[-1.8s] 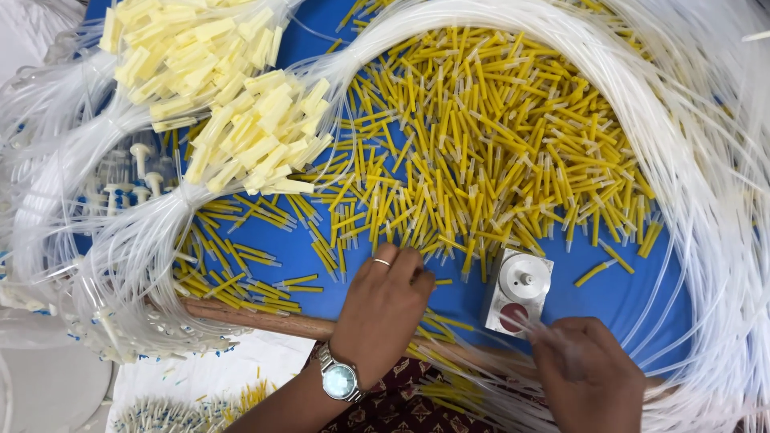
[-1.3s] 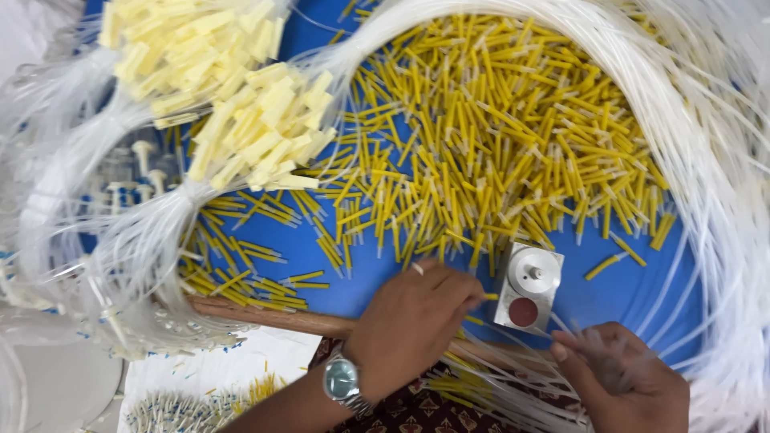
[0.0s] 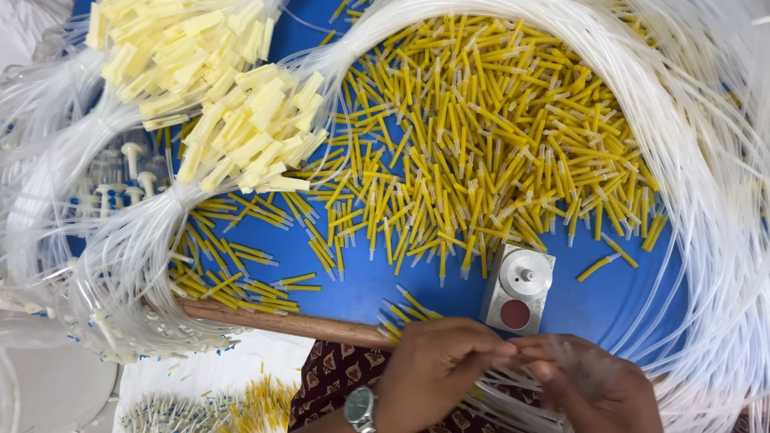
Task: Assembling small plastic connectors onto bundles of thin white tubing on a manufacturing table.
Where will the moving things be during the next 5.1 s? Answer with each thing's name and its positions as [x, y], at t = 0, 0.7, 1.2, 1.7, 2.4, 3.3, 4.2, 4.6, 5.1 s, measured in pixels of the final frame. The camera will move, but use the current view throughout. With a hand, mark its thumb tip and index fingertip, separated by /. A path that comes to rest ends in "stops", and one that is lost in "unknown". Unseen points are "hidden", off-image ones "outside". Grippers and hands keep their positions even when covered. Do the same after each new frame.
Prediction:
handheld bunch of thin white tubes: [580, 367] [608, 350] [567, 344] [590, 349] [595, 380] [608, 387] [578, 378] [589, 348] [614, 371]
yellow plastic connector: hidden hidden hidden [468, 271] [499, 327] [523, 373] hidden hidden hidden
yellow plastic connector: hidden hidden hidden hidden [467, 279] [467, 279] [467, 279] [477, 284] [490, 333]
left hand: [496, 354]/[504, 347] [383, 314]/[387, 302] [385, 320]/[387, 316] [428, 293]/[442, 286] [496, 336]/[501, 311] [508, 369]/[521, 367] [497, 365]/[501, 357] [460, 290]/[453, 281] [499, 342]/[505, 331]
right hand: [550, 363]/[539, 347] [558, 349]/[566, 342] [535, 336]/[546, 333] [543, 341]/[551, 334] [543, 378]/[538, 359] [543, 380]/[540, 371] [533, 372]/[531, 360] [543, 344]/[547, 327] [551, 362]/[552, 349]

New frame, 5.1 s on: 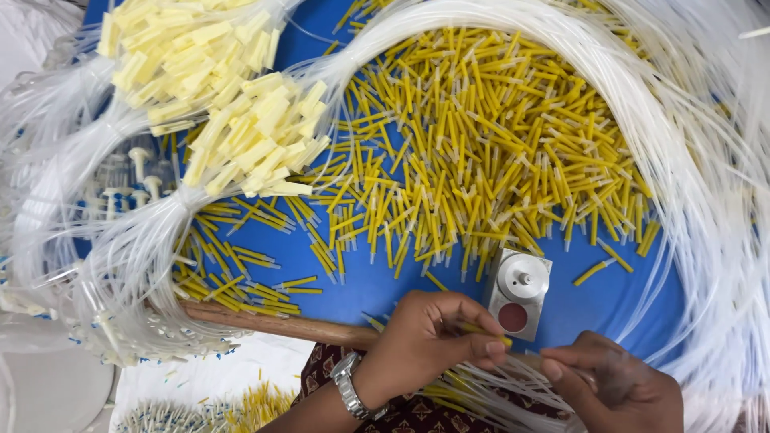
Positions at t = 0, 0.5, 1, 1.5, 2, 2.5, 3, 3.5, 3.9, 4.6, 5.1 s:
handheld bunch of thin white tubes: [608, 373] [598, 384] [619, 355] [602, 358] [564, 352] [559, 342] [606, 361] [605, 361] [583, 377] [597, 363] [605, 370]
yellow plastic connector: hidden [434, 294] [449, 306] [465, 319] [469, 314] [479, 320] [514, 347] hidden hidden hidden hidden
left hand: [495, 344]/[501, 334] [513, 354]/[522, 343] [449, 327]/[461, 324] [446, 322]/[456, 308] [477, 323]/[484, 310] [486, 330]/[492, 318] [505, 346]/[517, 340] [512, 351]/[523, 342] [477, 343]/[486, 337] [556, 405]/[562, 341] [582, 398]/[590, 384]
right hand: [546, 365]/[546, 351] [536, 357]/[538, 350] [563, 345]/[551, 341] [552, 356]/[559, 337] [534, 340]/[540, 318] [533, 332]/[536, 317] [541, 361]/[539, 350] [545, 358]/[543, 347] [541, 359]/[535, 351] [728, 366]/[645, 293] [595, 354]/[592, 292]

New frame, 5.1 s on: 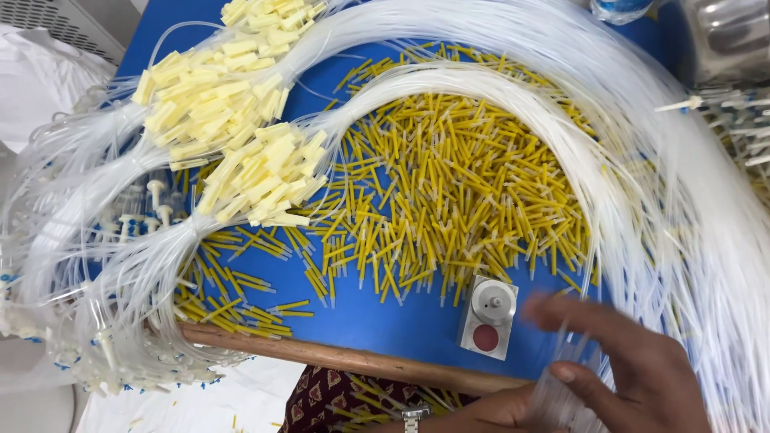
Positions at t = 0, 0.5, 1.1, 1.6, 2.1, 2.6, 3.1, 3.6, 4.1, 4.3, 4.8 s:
handheld bunch of thin white tubes: [565, 385] [529, 368] [544, 351] [535, 374] [525, 398] [514, 359] [513, 400] [541, 359] [522, 353] [543, 361] [550, 388]
yellow plastic connector: hidden hidden hidden hidden hidden hidden hidden hidden hidden [418, 327] [445, 375]
left hand: [546, 411]/[554, 400] [539, 363]/[546, 321] [523, 389]/[539, 358] [533, 355]/[531, 302] [538, 366]/[542, 354] [513, 384]/[507, 367] [531, 371]/[538, 359] [375, 295]/[378, 282] [414, 327]/[404, 319] [412, 341]/[407, 331] [437, 358]/[433, 359]
right hand: [556, 370]/[551, 314] [505, 407]/[525, 342] [511, 395]/[501, 357] unknown

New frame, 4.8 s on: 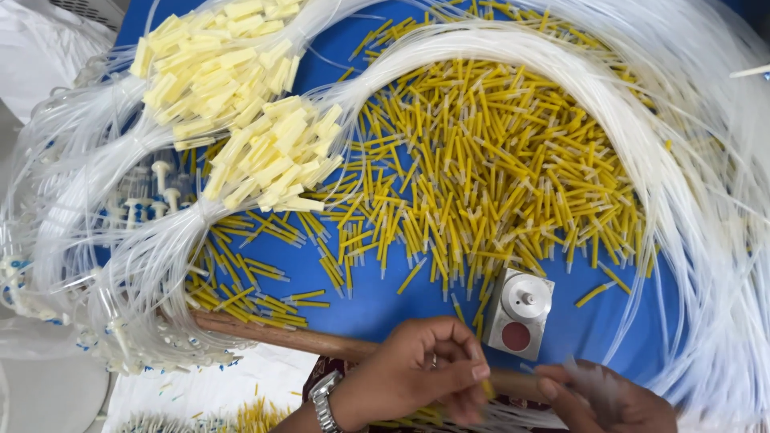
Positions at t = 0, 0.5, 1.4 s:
handheld bunch of thin white tubes: [596, 391] [611, 412] [591, 391]
yellow plastic connector: [485, 384] [518, 406] hidden
left hand: [475, 365]/[471, 365] [503, 403]/[520, 395] [511, 393]/[518, 382]
right hand: [547, 385]/[551, 375] [554, 413]/[549, 402] [538, 392]/[539, 387]

